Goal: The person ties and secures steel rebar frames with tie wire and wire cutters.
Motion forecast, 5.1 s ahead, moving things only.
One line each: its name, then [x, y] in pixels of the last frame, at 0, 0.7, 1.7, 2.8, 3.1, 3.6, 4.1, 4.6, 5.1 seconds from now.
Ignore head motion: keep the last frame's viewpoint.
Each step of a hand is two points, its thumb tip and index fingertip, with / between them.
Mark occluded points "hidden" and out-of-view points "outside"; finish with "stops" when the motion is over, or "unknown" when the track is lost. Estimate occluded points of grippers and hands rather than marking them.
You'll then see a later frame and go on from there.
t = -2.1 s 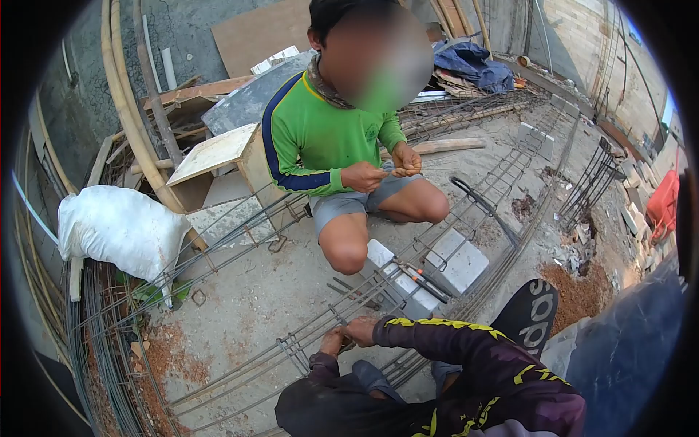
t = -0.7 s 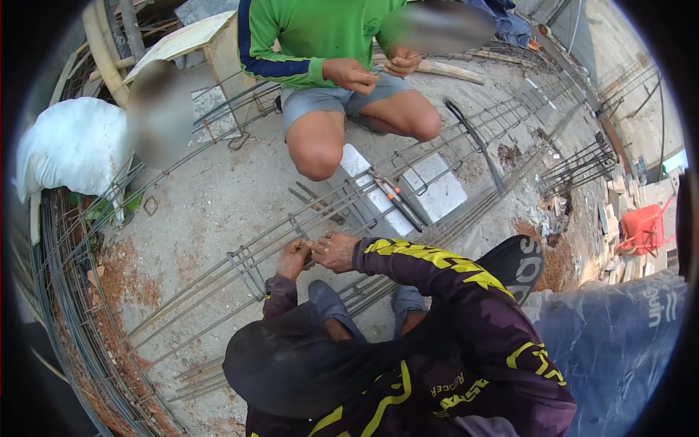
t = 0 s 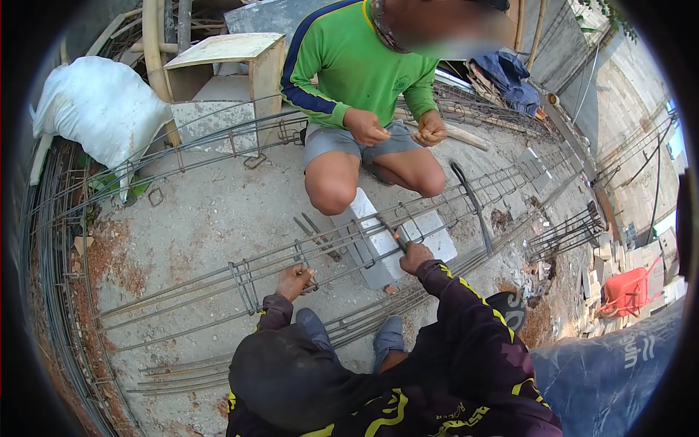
wire cutters with black and orange handles: [396, 237] [343, 267] [328, 269] [328, 269] [342, 292] [343, 293] [338, 281] [343, 298] [344, 290]
right hand: [405, 257]/[410, 248] [369, 264]/[345, 248] [348, 256]/[345, 247] [357, 258]/[350, 253] [362, 308]/[372, 305] [358, 315]/[371, 319] [366, 286]/[358, 267] [354, 296]/[360, 318] [376, 307]/[363, 282]

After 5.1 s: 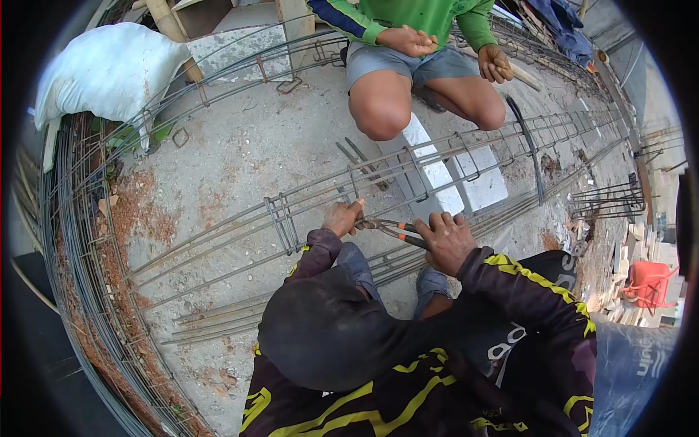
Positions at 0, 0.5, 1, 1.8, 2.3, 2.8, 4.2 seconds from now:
wire cutters with black and orange handles: [398, 229] [403, 226] [403, 229] [390, 222] [392, 226] [397, 231] [408, 266]
left hand: [362, 201]/[359, 222] [362, 205]/[359, 220] [361, 201]/[358, 221] [365, 200]/[358, 221] [364, 199]/[359, 219] [363, 201]/[360, 221] [356, 196]/[361, 202]
right hand: [431, 251]/[419, 221] [435, 231]/[434, 222] [434, 242]/[433, 233] [428, 236]/[424, 220] [413, 236]/[428, 236] [421, 253]/[420, 240] [419, 283]/[419, 280]

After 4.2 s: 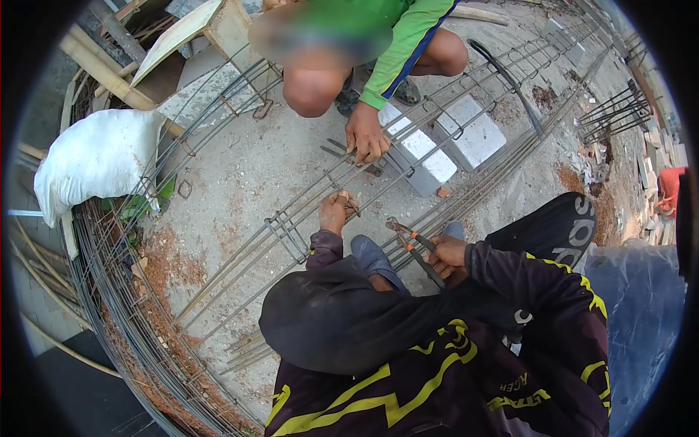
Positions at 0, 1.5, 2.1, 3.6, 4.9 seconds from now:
wire cutters with black and orange handles: [415, 243] [414, 214] stops
folded bundle of dark tie wire: [511, 84] [510, 59] [525, 199] outside outside
left hand: [344, 192]/[351, 195] [271, 283]/[274, 279] [489, 370]/[477, 318] outside outside
right hand: [428, 257]/[427, 254] [520, 91]/[524, 90] [602, 162]/[602, 154] [352, 306]/[334, 306] [412, 431]/[384, 435]

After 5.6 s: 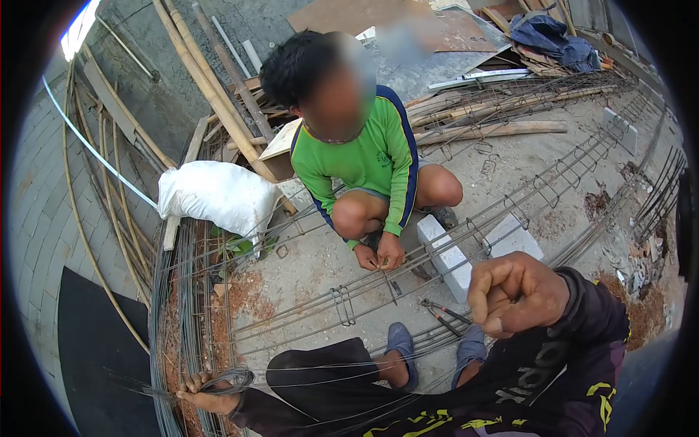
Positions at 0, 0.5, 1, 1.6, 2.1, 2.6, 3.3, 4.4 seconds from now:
folded bundle of dark tie wire: [197, 388] [229, 395] [500, 279] [526, 223] stops
long thin strands of tie wire: [366, 410] hidden hidden [564, 245] [565, 302] [587, 239] [574, 246] [430, 365]
left hand: [177, 395]/[187, 385] [246, 387]/[259, 370] [510, 286]/[498, 292] [563, 217]/[578, 229] [608, 198]/[617, 187] [562, 271]/[581, 262] [553, 273]/[572, 265] [216, 220]/[209, 186]

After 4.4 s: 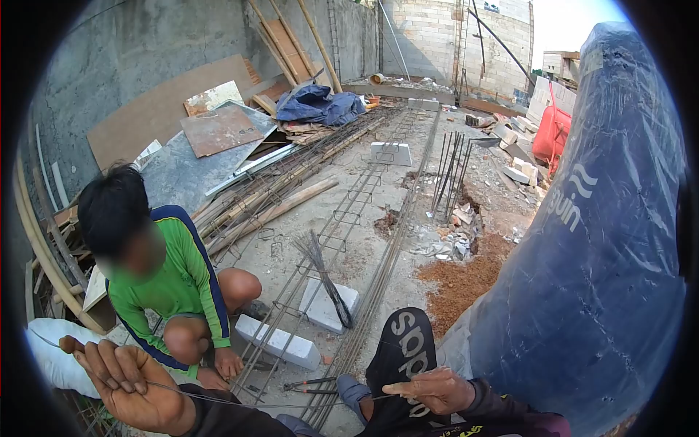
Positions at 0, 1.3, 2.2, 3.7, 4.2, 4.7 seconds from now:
long thin strands of tie wire: [273, 405] outside outside [289, 390] [243, 409] [228, 421]
right hand: [411, 396]/[390, 387] [311, 393]/[315, 402] [297, 366]/[303, 372] [320, 339]/[319, 342] [355, 300]/[349, 302] [359, 301]/[354, 308]

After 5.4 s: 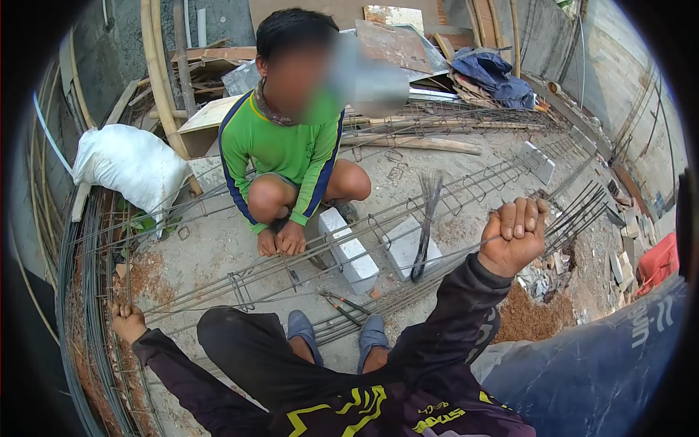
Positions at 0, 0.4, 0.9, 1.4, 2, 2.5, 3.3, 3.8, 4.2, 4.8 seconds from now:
long thin strands of tie wire: [317, 293] [211, 321] [238, 327] [235, 333] [225, 348] [237, 330] [244, 317] [351, 309] [300, 335] [219, 344]
left hand: [115, 303]/[111, 297] [59, 298]/[54, 299] [44, 264]/[41, 262] [46, 247]/[44, 246] [51, 236]/[47, 232] [51, 238]/[54, 240] [51, 230]/[52, 230] [132, 309]/[126, 289] [90, 327]/[78, 307] [44, 255]/[38, 237]
right hand: [546, 207]/[542, 206] [535, 216]/[509, 231] [391, 346]/[408, 332] [390, 359]/[397, 353] [366, 385]/[374, 381] [380, 356]/[377, 354] [397, 336]/[389, 340] [550, 246]/[548, 238] [533, 261]/[517, 255] [365, 361]/[360, 364]

